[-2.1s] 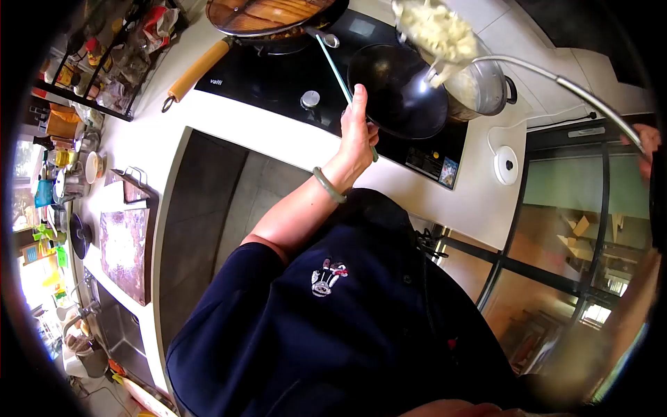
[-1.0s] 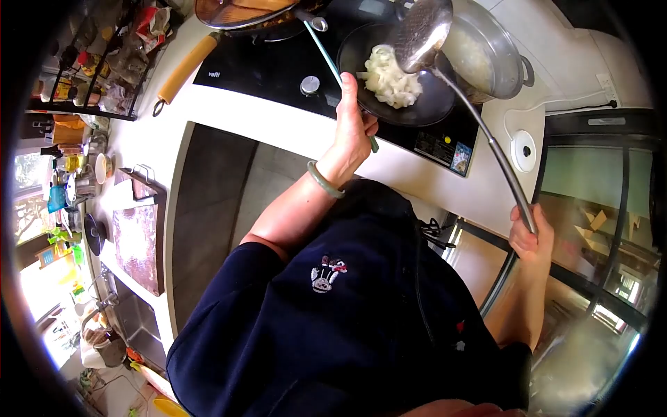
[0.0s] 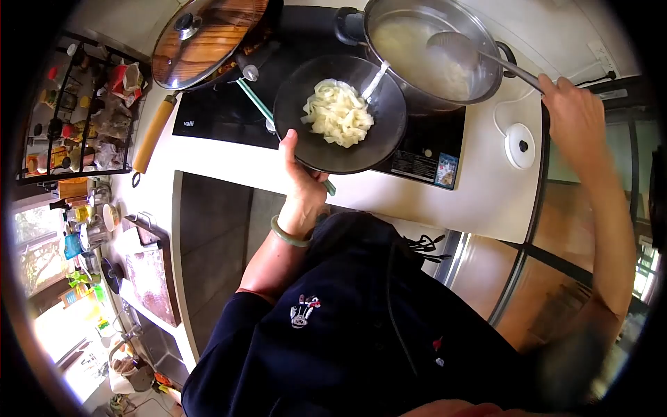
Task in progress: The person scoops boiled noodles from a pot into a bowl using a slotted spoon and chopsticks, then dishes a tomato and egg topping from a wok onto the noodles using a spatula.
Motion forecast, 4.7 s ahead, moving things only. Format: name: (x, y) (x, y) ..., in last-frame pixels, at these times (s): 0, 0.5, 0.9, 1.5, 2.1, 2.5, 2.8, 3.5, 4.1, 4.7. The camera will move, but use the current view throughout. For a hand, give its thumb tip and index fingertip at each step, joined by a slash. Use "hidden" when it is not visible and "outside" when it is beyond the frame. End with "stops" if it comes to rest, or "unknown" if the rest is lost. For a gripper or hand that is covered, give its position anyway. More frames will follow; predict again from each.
black bowl: (340, 114) (338, 112) (339, 110) (338, 113) (335, 114) (336, 116) (331, 118) (335, 118) (334, 120) (333, 126)
long metal slotted spoon: (486, 56) (462, 79) (460, 77) (481, 76) (513, 62) (523, 52) (532, 36) outside hidden (419, 146)
boiled flat noodles: (339, 113) (338, 111) (338, 108) (335, 113) (330, 116) (330, 118) (326, 122) (329, 121) (328, 124) (326, 128)
right hand: (558, 98)/(554, 88) (537, 90)/(535, 95) (534, 108)/(531, 117) (572, 116)/(564, 127) (623, 118)/(610, 127) (640, 115)/(627, 123) unknown

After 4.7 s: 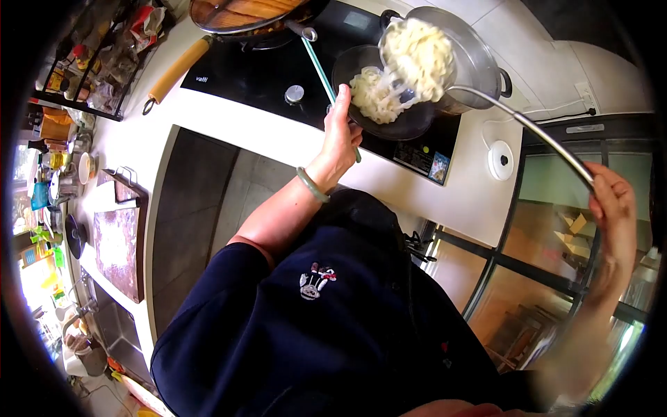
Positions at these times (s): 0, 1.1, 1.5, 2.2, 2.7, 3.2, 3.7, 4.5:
black bowl: (382, 96) (382, 95) (379, 96) (386, 97) (395, 104) (392, 105) (391, 106) (387, 102)
long metal slotted spoon: (490, 100) (473, 99) (497, 73) (502, 83) (472, 79) (462, 84) stops
pair of teal chopsticks: (332, 97) (330, 96) (328, 98) (330, 93) (339, 95) (336, 102) (373, 164) (473, 171)
boiled flat noodles: (375, 96) (377, 97) (374, 97) (385, 97) (395, 102) (388, 102) stops
left hand: (340, 87)/(359, 110) (345, 88)/(353, 105) (345, 94)/(348, 109) (346, 96)/(355, 110) (351, 98)/(363, 114) (355, 106)/(358, 121) (356, 112)/(366, 113) (351, 106)/(358, 104)
right hand: (595, 176)/(585, 168) (561, 223)/(556, 198) (578, 182)/(581, 157) (538, 134)/(540, 128) (507, 116)/(509, 115) (383, 180)/(381, 171) (405, 182)/(404, 191) (503, 201)/(490, 198)

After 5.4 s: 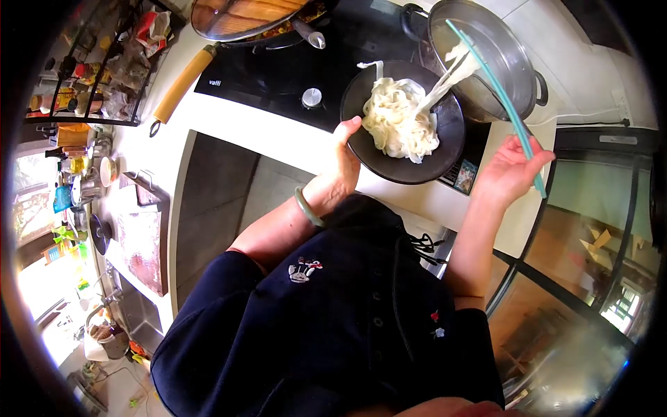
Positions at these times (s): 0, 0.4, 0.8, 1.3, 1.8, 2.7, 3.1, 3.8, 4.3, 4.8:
long metal slotted spoon: (492, 93) (492, 93) (492, 93) (492, 93) (492, 93) (492, 93) (492, 93) (492, 93) (509, 93) (503, 99)
pair of teal chopsticks: (507, 102) (492, 140) (464, 114) (449, 118) (450, 125) (465, 145) (472, 147) (613, 206) (553, 118) (569, 160)
left hand: (354, 118)/(370, 116) (357, 118)/(372, 116) (358, 120)/(370, 114) (352, 123)/(367, 117) (353, 122)/(367, 113) (349, 117)/(366, 113) (350, 114)/(370, 112) (354, 132)/(369, 122) (358, 144)/(373, 131) (358, 142)/(372, 128)
right hand: (553, 162)/(533, 141) (546, 177)/(525, 174) (517, 124)/(492, 124) (523, 156)/(476, 123) (498, 138)/(464, 122) (493, 151)/(478, 154) (502, 156)/(487, 156) (616, 184)/(607, 172) (536, 128)/(542, 130) (547, 132)/(544, 139)

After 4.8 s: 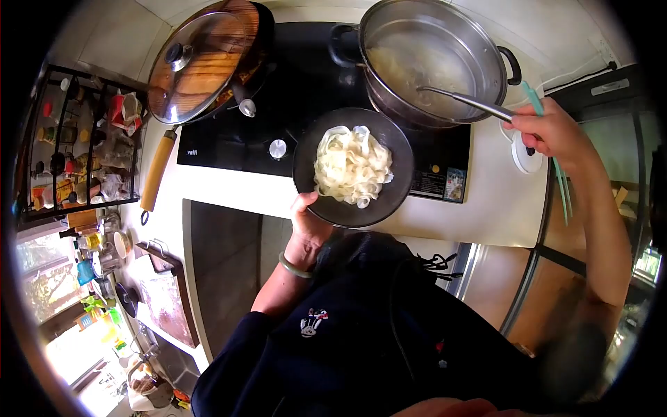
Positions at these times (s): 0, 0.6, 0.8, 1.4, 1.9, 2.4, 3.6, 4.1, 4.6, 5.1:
black bowl: (353, 167) (354, 164) (353, 164) (350, 164) (352, 164) (353, 161) (347, 166) (336, 164) (343, 161) (301, 200)
long metal slotted spoon: (459, 97) (486, 93) (508, 79) (540, 64) (555, 65) (588, 58) (485, 150) (440, 167) (514, 98) (486, 54)
pair of teal chopsticks: (552, 148) (594, 159) (614, 152) (649, 177) hidden hidden (614, 307) (525, 369) (586, 303) (580, 165)
boiled flat noodles: (352, 165) (353, 161) (352, 162) (349, 163) (349, 162) (350, 161) (342, 166) (335, 166) (339, 162) (301, 198)
left hand: (314, 193)/(331, 171) (310, 192)/(329, 168) (309, 192)/(328, 168) (306, 193)/(324, 167) (308, 187)/(325, 170) (312, 182)/(327, 171) (295, 183)/(328, 166) (284, 181)/(317, 163) (306, 179)/(320, 164) (279, 242)/(288, 218)
right hand: (516, 123)/(516, 131) (567, 133)/(567, 133) (591, 125)/(588, 125) (634, 131)/(621, 136) unknown

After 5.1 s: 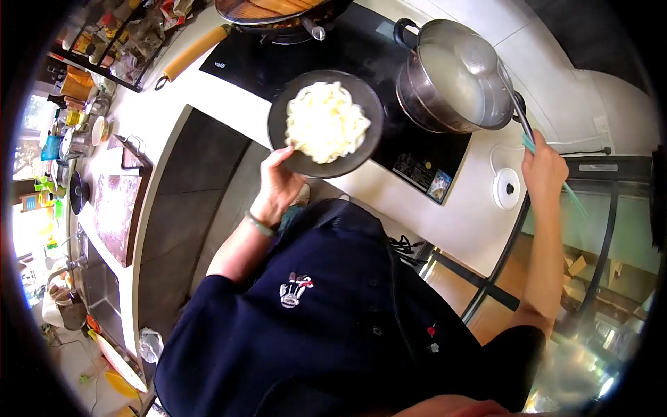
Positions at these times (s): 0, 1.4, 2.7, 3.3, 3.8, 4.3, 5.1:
black bowl: (325, 123) (158, 92) (155, 84) stops
long metal slotted spoon: (505, 83) (459, 94) hidden hidden hidden hidden hidden
pair of teal chopsticks: (557, 175) (502, 175) hidden hidden hidden hidden hidden
boiled flat noodles: (325, 122) (159, 94) (156, 88) stops
dark stone pestle: hidden hidden (63, 208) (73, 206) (81, 205) (99, 198) (109, 197)
left hand: (290, 149)/(304, 136) (153, 112)/(160, 105) (93, 166)/(103, 160) (76, 188)/(77, 191) (87, 211)/(79, 209) (100, 204)/(93, 205) (84, 204)/(87, 198)
right hand: (532, 148)/(538, 133) (496, 118)/(489, 124) (470, 107)/(473, 119) (200, 74)/(207, 82) (167, 89)/(177, 91) (158, 98)/(170, 97) (166, 96)/(183, 94)

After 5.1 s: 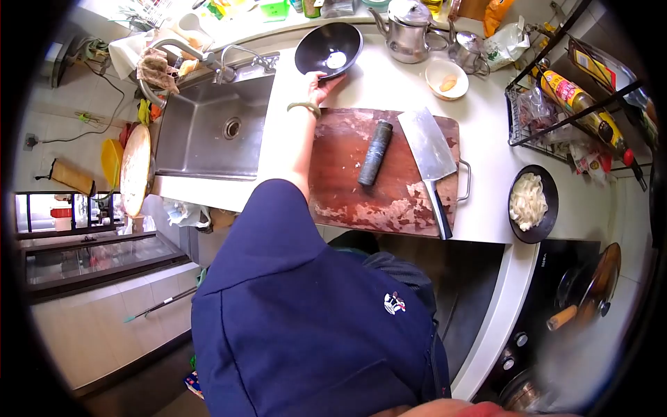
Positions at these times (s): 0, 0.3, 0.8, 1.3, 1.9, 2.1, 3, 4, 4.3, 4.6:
glossy black bowl: (328, 51) (252, 61) (354, 119) (504, 378) (504, 405) (504, 406) (501, 409) (513, 416) stops
left hand: (325, 74)/(332, 70) (264, 83)/(270, 69) (347, 170)/(359, 162) (474, 404)/(495, 383) (494, 406)/(501, 396) (495, 405)/(500, 395) (489, 411)/(496, 404) (516, 411)/(514, 405) (516, 410)/(513, 402) (515, 410)/(516, 396)
right hand: (541, 333)/(537, 330) (544, 362)/(541, 358) outside outside outside outside outside outside unknown

